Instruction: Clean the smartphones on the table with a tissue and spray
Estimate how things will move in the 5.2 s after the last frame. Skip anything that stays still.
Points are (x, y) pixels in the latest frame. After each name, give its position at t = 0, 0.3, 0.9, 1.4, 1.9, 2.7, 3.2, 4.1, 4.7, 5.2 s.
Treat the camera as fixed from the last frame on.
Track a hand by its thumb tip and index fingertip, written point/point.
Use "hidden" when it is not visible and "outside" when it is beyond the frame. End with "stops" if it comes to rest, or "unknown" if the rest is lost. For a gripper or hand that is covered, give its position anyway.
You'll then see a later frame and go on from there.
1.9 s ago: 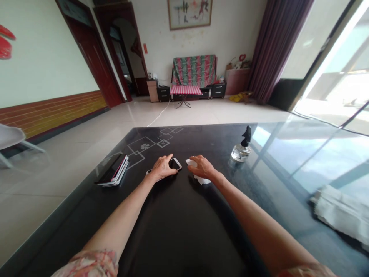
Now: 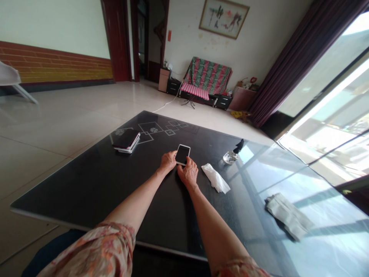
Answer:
white smartphone: (183, 155) (185, 153) (186, 151) (200, 147) (208, 147) stops
left hand: (173, 157)/(178, 152) (176, 155)/(181, 151) (177, 153)/(183, 149) (178, 155)/(183, 151) (180, 156)/(184, 155) (177, 153)/(180, 153) (178, 153)/(180, 154) (131, 145)/(122, 138) stops
right hand: (181, 165)/(187, 157) (179, 160)/(191, 154) (182, 156)/(191, 152) (197, 152)/(203, 151) (204, 151)/(210, 151) (189, 155)/(187, 152) (189, 156)/(187, 152) (164, 145)/(160, 140) (140, 132)/(137, 129) (142, 132)/(139, 130)

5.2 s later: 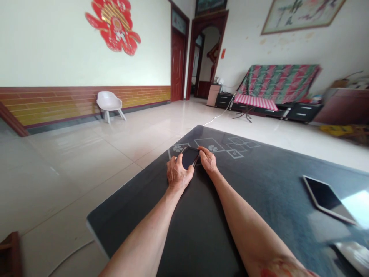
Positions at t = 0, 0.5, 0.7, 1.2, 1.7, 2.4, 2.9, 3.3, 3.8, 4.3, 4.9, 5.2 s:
white tissue: (355, 256) (355, 256) (355, 256) (355, 256) outside (290, 207) (286, 212) (296, 208) (283, 199) (284, 199) (289, 201) (288, 199)
dark blue smartphone: (189, 157) (194, 156) (206, 161) (262, 198) (277, 200) (278, 203) (273, 208) (274, 204) (272, 203) (273, 203) (263, 191) (261, 187)
left hand: (188, 166)/(182, 154) (192, 166)/(188, 150) (202, 172)/(200, 154) (253, 207)/(251, 184) (272, 211)/(260, 189) (281, 223)/(260, 188) (283, 224)/(260, 203) (284, 225)/(260, 204) (285, 224)/(261, 204) (283, 224)/(262, 203) (259, 201)/(253, 179) (254, 193)/(253, 179)
right hand: (202, 151)/(198, 148) (208, 148)/(203, 147) (223, 157)/(217, 155) (283, 203)/(274, 194) (348, 262)/(346, 248) (292, 197)/(284, 188) (279, 205)/(269, 200) (285, 195)/(273, 190) (276, 192)/(265, 186) (278, 190)/(269, 186) (282, 191)/(273, 187) (283, 191)/(273, 187)

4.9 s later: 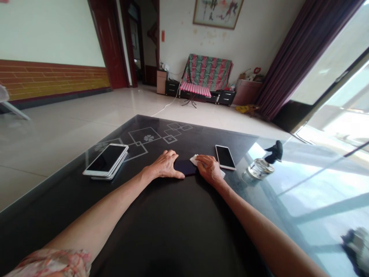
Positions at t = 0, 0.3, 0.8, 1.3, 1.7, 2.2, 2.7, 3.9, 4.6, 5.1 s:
white tissue: (207, 167) (206, 166) (203, 166) (186, 162) (196, 164) (189, 162) (205, 164) (213, 172) (216, 176) (218, 181)
dark blue smartphone: (184, 167) (184, 164) (181, 163) (173, 161) (179, 163) (177, 164) (182, 163) (185, 163) stops
left hand: (183, 176)/(181, 158) (180, 171)/(182, 158) (177, 171)/(177, 157) (174, 171)/(177, 158) stops
right hand: (200, 162)/(194, 161) (200, 161)/(195, 160) (196, 163)/(190, 161) (180, 163)/(173, 161) (191, 163)/(185, 163) (182, 161)/(176, 157) (197, 159)/(192, 159) (204, 159)/(200, 158) (209, 160)/(205, 160) (210, 164)/(206, 167)

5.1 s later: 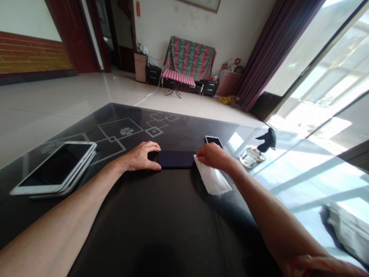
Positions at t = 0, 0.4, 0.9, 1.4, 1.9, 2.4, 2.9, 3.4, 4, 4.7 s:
white tissue: (212, 176) (208, 169) (213, 180) (209, 176) (209, 179) (204, 179) (190, 177) (212, 177) (199, 169) (211, 166)
right hand: (202, 158)/(198, 161) (197, 151)/(192, 151) (201, 162)/(196, 160) (198, 157)/(194, 157) (198, 160)/(193, 159) (190, 163)/(185, 163) (179, 164)/(174, 163) (200, 164)/(193, 166) (182, 169)/(177, 167) (196, 162)/(190, 163)

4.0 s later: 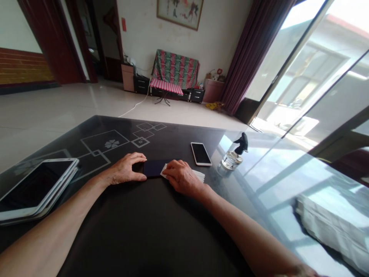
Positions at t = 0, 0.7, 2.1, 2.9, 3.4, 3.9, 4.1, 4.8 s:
white tissue: (183, 175) (195, 172) (172, 170) (162, 167) (162, 166) (163, 167) (163, 166) (171, 172)
dark blue smartphone: (156, 168) (161, 168) (151, 168) (146, 174) stops
left hand: (146, 177)/(147, 162) (146, 178)/(147, 162) (142, 168)/(148, 162) (138, 161)/(146, 163) stops
right hand: (167, 177)/(162, 175) (181, 169)/(175, 170) (161, 173)/(154, 175) (151, 170)/(143, 168) (149, 172)/(142, 169) (149, 169)/(142, 165) (149, 164)/(143, 164) (151, 168)/(148, 164)

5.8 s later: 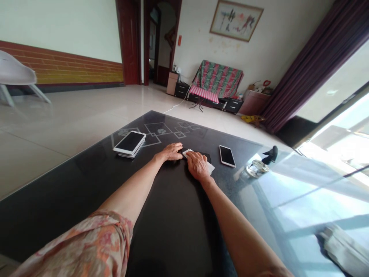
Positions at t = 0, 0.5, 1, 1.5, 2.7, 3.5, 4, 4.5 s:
white tissue: (199, 162) (198, 160) (200, 161) (209, 165) (214, 162) (218, 165) (220, 170) (215, 169)
dark blue smartphone: (186, 156) (184, 154) (184, 155) (190, 155) stops
right hand: (188, 157)/(185, 154) (187, 155)/(186, 151) (189, 155)/(187, 153) (200, 153)/(199, 155) (207, 154)/(201, 155) (211, 158)/(205, 157) (211, 163)/(205, 160) (205, 164)/(199, 160)

